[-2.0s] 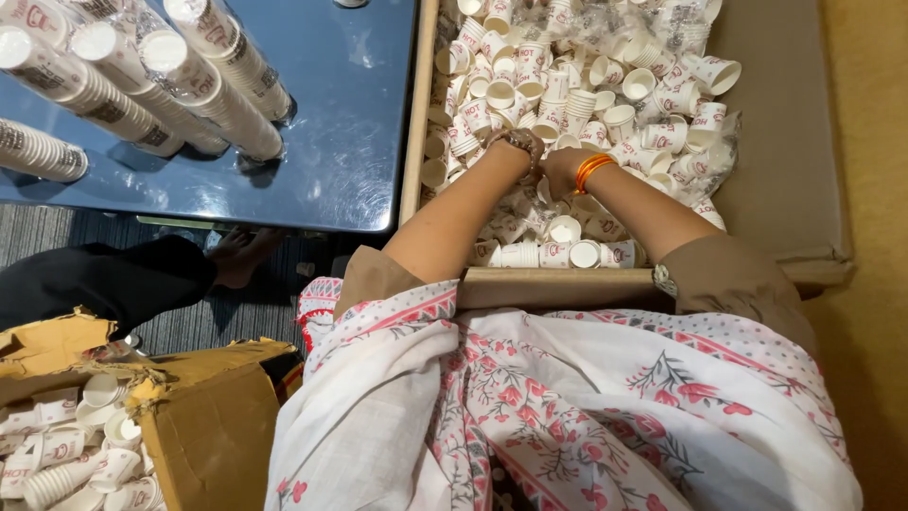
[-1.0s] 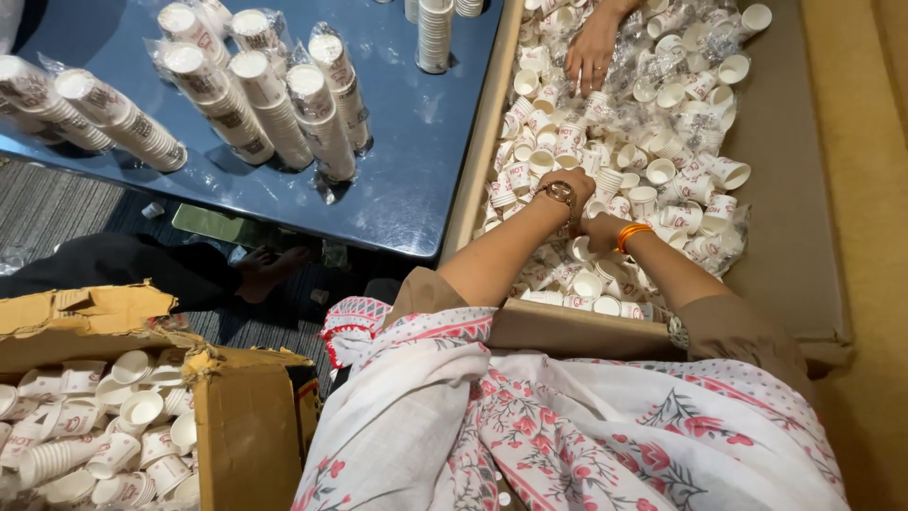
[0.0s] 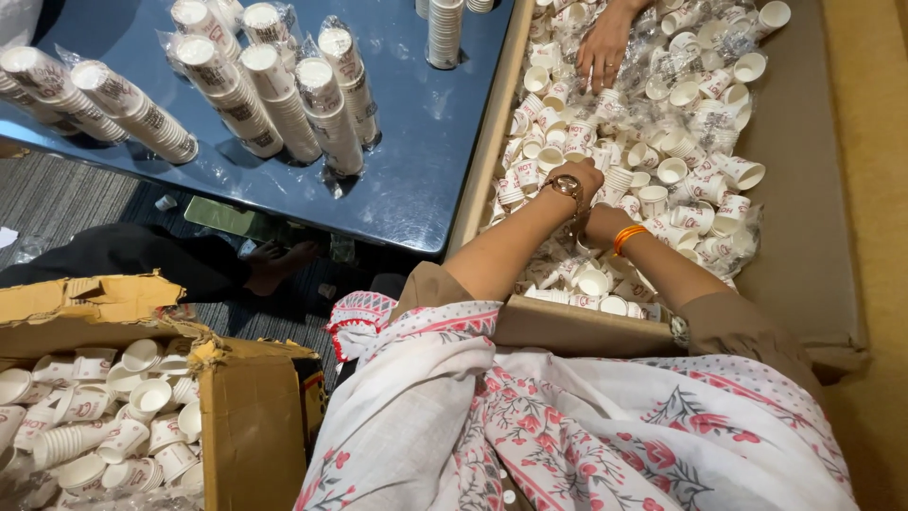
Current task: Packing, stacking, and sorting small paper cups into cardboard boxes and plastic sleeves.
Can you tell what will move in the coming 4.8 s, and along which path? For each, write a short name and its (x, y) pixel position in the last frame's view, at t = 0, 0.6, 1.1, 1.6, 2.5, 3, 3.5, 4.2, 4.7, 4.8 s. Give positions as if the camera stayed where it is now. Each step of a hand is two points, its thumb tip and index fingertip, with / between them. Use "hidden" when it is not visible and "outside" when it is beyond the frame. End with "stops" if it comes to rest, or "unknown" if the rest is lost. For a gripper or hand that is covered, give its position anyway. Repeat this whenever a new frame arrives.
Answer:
tall stack of nested white paper cups: (614, 185) (634, 169) (629, 169) (626, 161) (617, 156) (618, 159) (615, 162) stops
left hand: (579, 212)/(591, 184) (584, 187)/(629, 137) (587, 196)/(639, 143) (604, 188)/(630, 129) (594, 184)/(613, 137) (596, 188)/(613, 133) (591, 187)/(609, 142) (600, 200)/(603, 146) (589, 193)/(604, 147) (591, 194)/(611, 140)
right hand: (586, 236)/(579, 233) (637, 161)/(630, 151) (651, 158)/(643, 149) (644, 124)/(661, 112) (619, 238)/(612, 207) (622, 236)/(621, 198) (626, 224)/(624, 206) (603, 229)/(603, 200) (592, 236)/(608, 213) (600, 235)/(608, 210)

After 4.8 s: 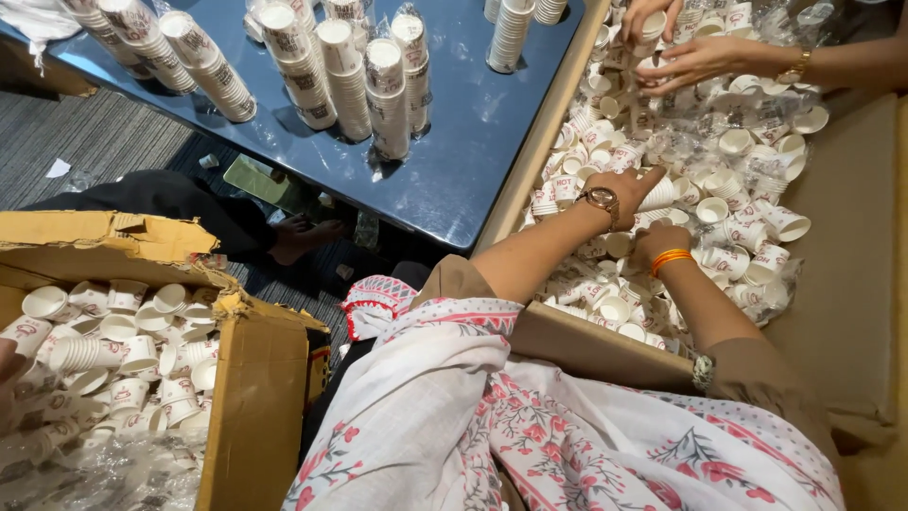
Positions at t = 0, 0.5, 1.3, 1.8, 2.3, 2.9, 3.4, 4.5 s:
tall stack of nested white paper cups: (657, 192) (662, 198) (658, 195) (656, 184) (621, 180) (636, 178) (634, 178) (644, 187)
left hand: (631, 219)/(661, 169) (635, 222)/(675, 175) (644, 223)/(666, 166) (656, 214)/(665, 149) (629, 198)/(628, 153) (637, 202)/(640, 157) (633, 202)/(635, 158) (620, 215)/(637, 165)
right hand: (629, 262)/(641, 240) (623, 272)/(634, 245) (656, 229)/(659, 211) (703, 172)/(688, 174) (627, 230)/(632, 217) (571, 262)/(556, 223) (579, 244)/(582, 218) (674, 172)/(668, 172)

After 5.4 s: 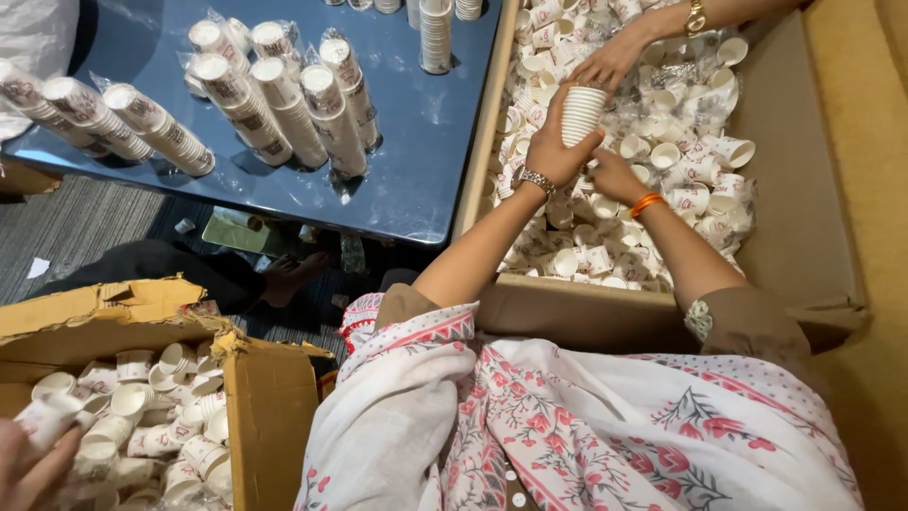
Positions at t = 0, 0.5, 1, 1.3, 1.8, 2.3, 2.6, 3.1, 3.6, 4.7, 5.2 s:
tall stack of nested white paper cups: (580, 116) (611, 98) (595, 92) (588, 91) (584, 95) (584, 96) (588, 98) (589, 111) (606, 127) (619, 146) (579, 155)
short stack of printed paper cups: hidden hidden hidden hidden hidden hidden hidden (627, 106) (663, 95) (661, 123) hidden
white paper cup with red print: hidden hidden hidden hidden hidden hidden hidden (645, 137) (706, 130) (695, 151) (612, 127)
left hand: (604, 133)/(569, 81) (627, 131)/(605, 68) (611, 123)/(589, 59) (606, 122)/(584, 56) (601, 126)/(587, 60) (600, 127)/(586, 61) (603, 130)/(588, 64) (601, 141)/(589, 77) (610, 160)/(611, 88) (621, 174)/(622, 115) (568, 102)/(540, 98)
right hand: (576, 163)/(576, 162) (507, 247)/(492, 232) (535, 268)/(515, 263) (547, 270)/(521, 269) (553, 260)/(526, 266) (536, 238)/(506, 226) (527, 216)/(505, 194) (631, 114)/(624, 116) (698, 102)/(678, 97) (665, 126)/(661, 124) (598, 145)/(618, 124)

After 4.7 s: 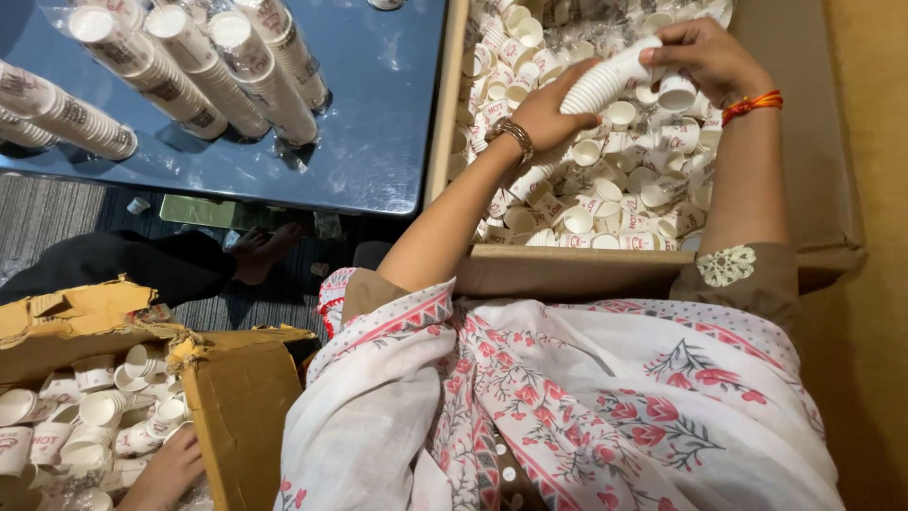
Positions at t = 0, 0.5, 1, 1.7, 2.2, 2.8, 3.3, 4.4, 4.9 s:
tall stack of nested white paper cups: (590, 94) (550, 105) (540, 60) (363, 2) (322, 86) (305, 101) stops
white paper cup with red print: (677, 91) (585, 70) hidden hidden hidden hidden hidden hidden hidden
white paper cup with red print: hidden hidden hidden hidden hidden (498, 78) (507, 107) hidden hidden
left hand: (597, 123)/(596, 54) (536, 43)/(506, 39) (522, 41)/(515, 48) (420, 52)/(368, 19) (369, 124)/(323, 105) (402, 113)/(361, 67) (513, 125)/(517, 72) unknown
right hand: (643, 64)/(639, 62) (570, 92)/(591, 65) (567, 68)/(588, 60) (523, 63)/(523, 45) (529, 182)/(519, 158) (510, 61)/(501, 44) (507, 79)/(494, 56) (366, 320)/(340, 278) (456, 315)/(419, 270)

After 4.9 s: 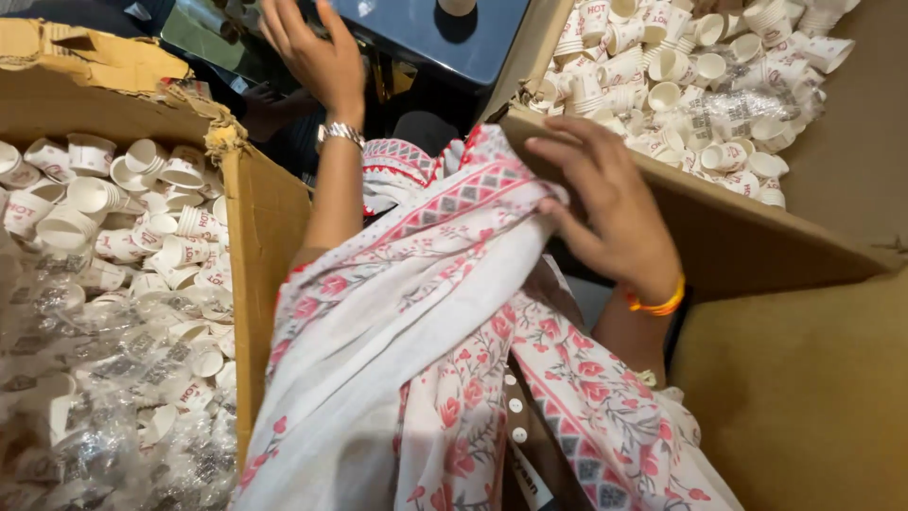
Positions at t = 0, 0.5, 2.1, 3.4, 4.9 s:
left hand: (327, 10)/(310, 1) (716, 78)/(727, 42) (504, 417)/(543, 412) (495, 311)/(499, 311) (487, 337)/(538, 314)
right hand: (539, 210)/(524, 152) (533, 299)/(521, 264) outside outside outside

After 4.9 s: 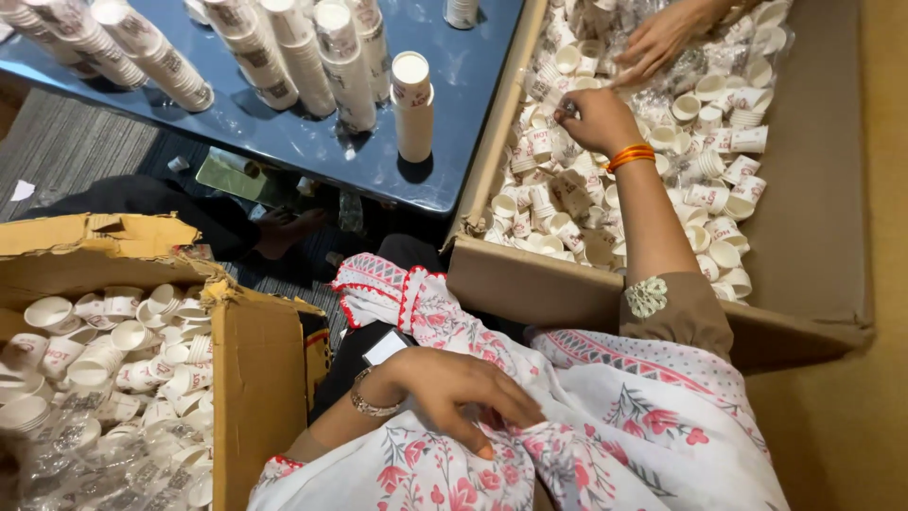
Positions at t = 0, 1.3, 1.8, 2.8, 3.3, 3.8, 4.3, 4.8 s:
clear printed plastic sleeve: (550, 89) (610, 69) (640, 48) (645, 36) (646, 51) (643, 54) (643, 59) (684, 114)
left hand: (485, 457)/(535, 425) (615, 53)/(578, 30) (589, 23)/(590, 15) (569, 20)/(571, 14) (577, 14)/(579, 14) (578, 7)/(575, 17) (570, 18)/(574, 26) (618, 40)/(619, 45)
right hand: (555, 114)/(564, 109) (604, 82)/(614, 85) (747, 25)/(717, 50) (739, 42)/(731, 45) (748, 44)/(734, 53) (733, 50)/(736, 46) (742, 50)/(748, 44) (645, 57)/(638, 41)

